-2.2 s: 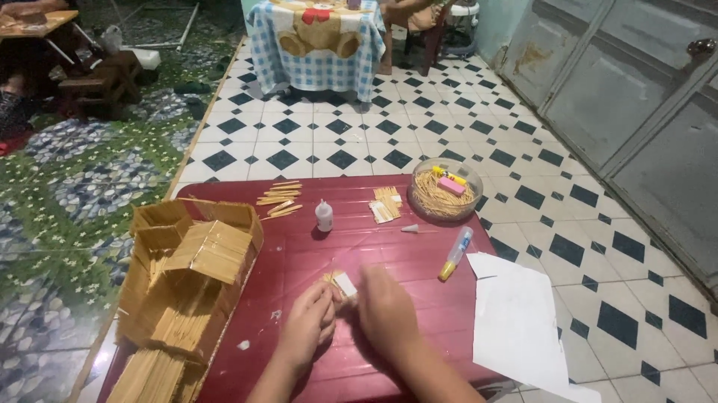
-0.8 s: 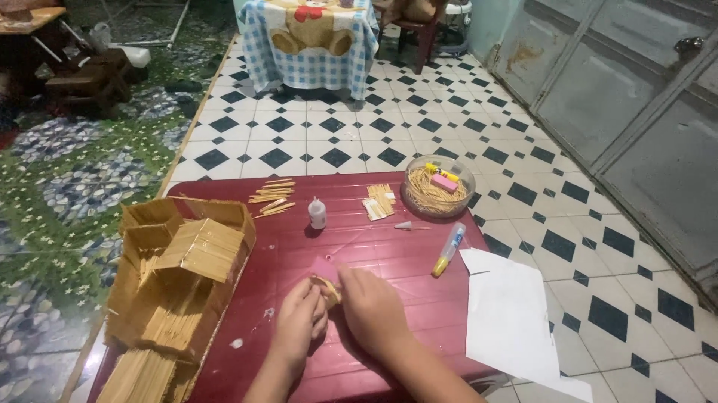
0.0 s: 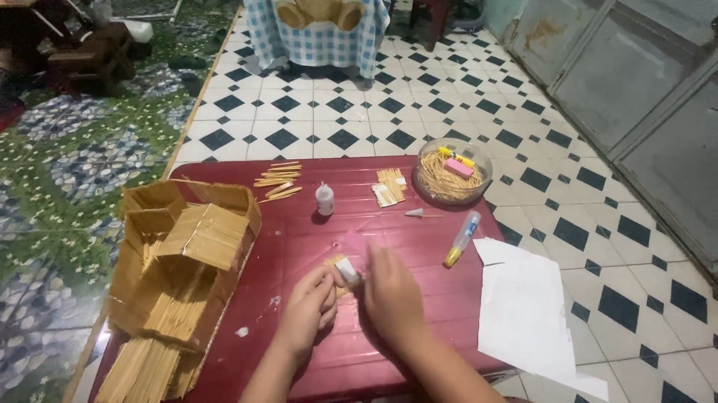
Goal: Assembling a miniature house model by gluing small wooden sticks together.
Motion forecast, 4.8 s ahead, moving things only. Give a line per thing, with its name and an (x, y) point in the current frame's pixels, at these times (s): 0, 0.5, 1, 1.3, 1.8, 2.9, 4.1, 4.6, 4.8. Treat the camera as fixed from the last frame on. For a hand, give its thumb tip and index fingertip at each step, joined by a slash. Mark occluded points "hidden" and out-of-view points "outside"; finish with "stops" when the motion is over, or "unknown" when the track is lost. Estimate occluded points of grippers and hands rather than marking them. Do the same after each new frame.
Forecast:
pink sanding block: (355, 245) (351, 251) (337, 261) (331, 262) (340, 260) (342, 258) (352, 247) (349, 249) (333, 262)
right hand: (359, 277)/(366, 267) (358, 275)/(356, 250) (344, 289)/(347, 257) (353, 281)/(350, 257) (359, 279)/(356, 251) (357, 279)/(355, 248) (358, 271)/(358, 249) (358, 276)/(356, 254) (353, 281)/(349, 254)

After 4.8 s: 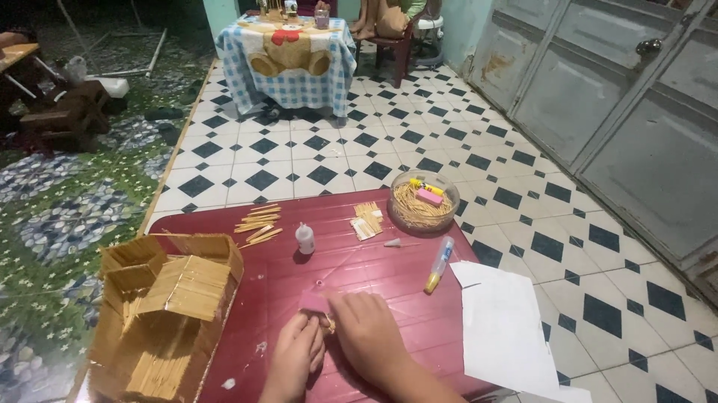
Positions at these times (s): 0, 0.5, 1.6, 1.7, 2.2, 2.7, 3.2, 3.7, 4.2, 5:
small wooden stick panel with white paper patch: (326, 322) (327, 325) (327, 312) (325, 321) (326, 327) (326, 315) (324, 314) (321, 325) (322, 302) (323, 322)
pink sanding block: (315, 302) (317, 300) (333, 287) (314, 298) (312, 303) (326, 293) (329, 292) (311, 305) (307, 312) (309, 306)
right hand: (336, 319)/(330, 293) (338, 312)/(333, 296) (342, 309)/(341, 289) (333, 315)/(333, 297) (336, 314)/(334, 306) (342, 309)/(337, 292) (332, 317)/(336, 298) (326, 330)/(320, 292) (327, 323)/(325, 308) (332, 314)/(326, 300)

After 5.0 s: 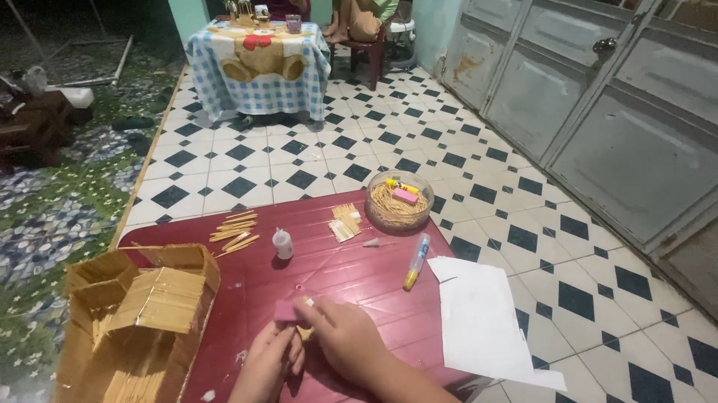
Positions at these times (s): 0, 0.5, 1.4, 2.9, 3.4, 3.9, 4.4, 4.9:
pink sanding block: (287, 310) (308, 287) (294, 302) (300, 299) (283, 312) (294, 303) (300, 292) (301, 291)
left hand: (296, 324)/(301, 331) (297, 324)/(300, 339) (293, 322)/(298, 336) (295, 323)/(294, 341) (296, 326)/(292, 343) (293, 323)/(297, 338) stops

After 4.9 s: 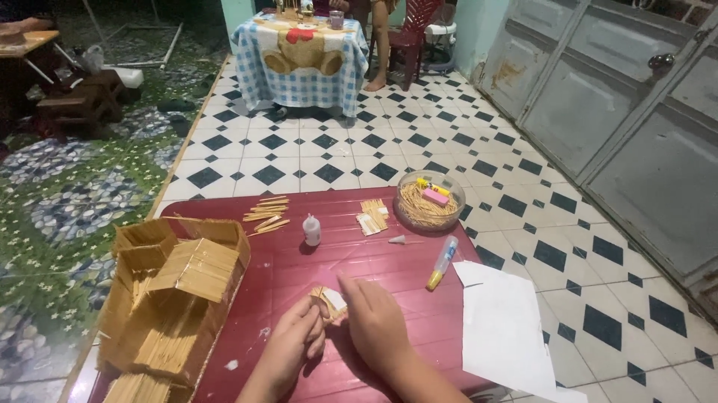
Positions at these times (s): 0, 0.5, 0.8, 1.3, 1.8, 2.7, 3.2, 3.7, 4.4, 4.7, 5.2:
pink sanding block: (331, 278) (324, 278) (332, 274) (323, 282) (314, 290) (331, 278) (313, 290) (310, 295) (330, 275) (330, 275) (337, 268)

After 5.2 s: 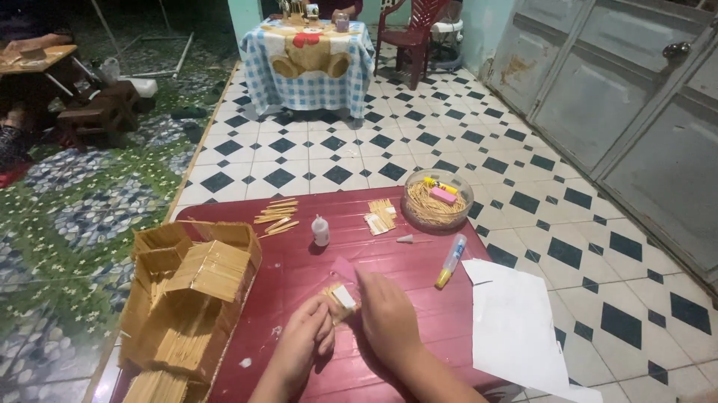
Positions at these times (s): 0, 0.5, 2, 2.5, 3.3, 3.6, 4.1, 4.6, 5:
small wooden stick panel with white paper patch: (340, 300) (337, 306) (339, 303) (338, 303) (337, 303) (337, 303) (338, 314) (339, 301) (337, 306)
pink sanding block: (344, 269) (330, 284) (338, 278) (336, 279) (337, 281) (341, 278) (329, 289) (361, 263) (369, 261)
left hand: (329, 306)/(340, 318) (328, 305)/(331, 321) (328, 310)/(334, 320) (329, 308)/(337, 316) (326, 308)/(334, 316) (327, 308)/(330, 324) (329, 307)/(344, 310) (322, 306)/(337, 303) (312, 300)/(313, 287)
right hand: (350, 307)/(351, 277) (350, 307)/(340, 282) (351, 307)/(345, 279) (349, 309)/(346, 281) (355, 305)/(344, 283) (354, 303)/(349, 285) (351, 316)/(343, 287) (375, 288)/(371, 268) (380, 284)/(377, 264)

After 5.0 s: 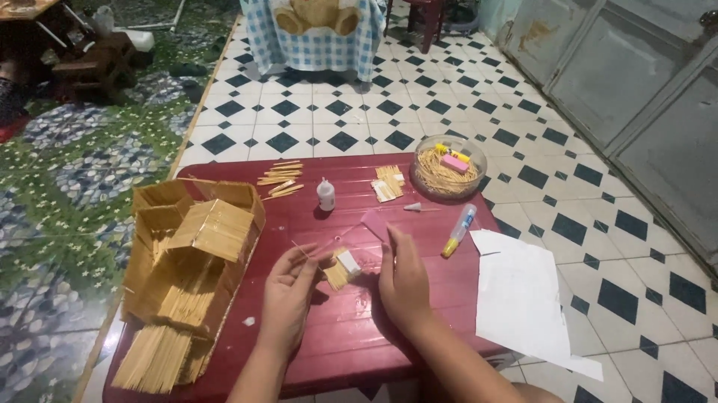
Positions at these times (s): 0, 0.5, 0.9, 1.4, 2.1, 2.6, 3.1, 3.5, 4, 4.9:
pink sanding block: (376, 224) (375, 223) (374, 225) (359, 239) (353, 240) (341, 246) (334, 255) (351, 242) (341, 244) (338, 247)
left hand: (316, 261)/(318, 248) (329, 267)/(331, 252) (331, 266)/(331, 251) (316, 260)/(330, 266) (331, 270)/(341, 275) (329, 267)/(337, 277) (330, 274)/(341, 272) (331, 270)/(340, 273) (328, 268)/(336, 267) (326, 269)/(329, 275)
right hand: (386, 248)/(384, 227) (386, 247)/(382, 227) (385, 247)/(383, 227) (373, 260)/(368, 242) (362, 265)/(359, 245) (361, 264)/(351, 243) (356, 266)/(350, 253) (347, 272)/(356, 255) (348, 273)/(345, 242) (345, 279)/(342, 242)

